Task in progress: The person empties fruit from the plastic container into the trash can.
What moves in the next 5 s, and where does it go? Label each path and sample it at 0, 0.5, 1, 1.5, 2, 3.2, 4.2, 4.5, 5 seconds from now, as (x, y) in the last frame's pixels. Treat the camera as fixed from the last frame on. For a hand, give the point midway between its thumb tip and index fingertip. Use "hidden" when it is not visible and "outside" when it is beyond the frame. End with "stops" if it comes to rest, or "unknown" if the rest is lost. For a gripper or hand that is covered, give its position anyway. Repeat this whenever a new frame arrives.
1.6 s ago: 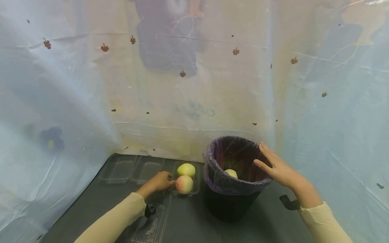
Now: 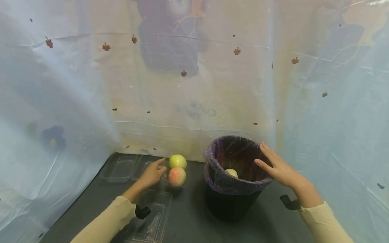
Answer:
clear plastic container: (176, 172) (176, 161) (178, 149) (182, 140) (186, 134) (195, 130) (203, 128) (206, 127) (209, 126)
yellow-green lemon: (177, 162) (177, 151) (180, 138) (183, 128) (188, 123) (196, 118) (207, 115) (211, 114) (215, 115)
pink and yellow peach: (177, 177) (178, 166) (182, 154) (186, 145) (192, 139) (200, 137) (207, 136) (209, 136) (212, 136)
left hand: (162, 163) (160, 153) (161, 142) (164, 132) (170, 126) (186, 121) (197, 122) (200, 123) (202, 124)

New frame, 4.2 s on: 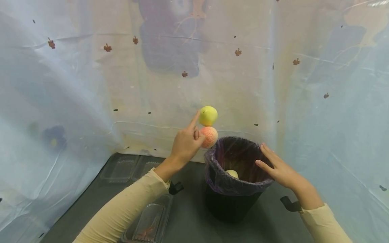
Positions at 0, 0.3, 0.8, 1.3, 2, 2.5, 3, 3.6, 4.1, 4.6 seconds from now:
clear plastic container: (204, 128) (206, 128) (210, 127) (211, 126) (203, 126) (189, 127) (186, 137) (182, 152) (181, 167) (179, 175)
yellow-green lemon: (208, 115) (212, 115) (216, 115) (217, 129) hidden hidden hidden hidden hidden hidden
pink and yellow peach: (208, 137) (210, 136) (212, 136) (225, 150) hidden hidden hidden hidden hidden hidden
left hand: (198, 122) (200, 123) (203, 125) (205, 127) (197, 125) (180, 126) (174, 134) (171, 146) (172, 157) (172, 163)

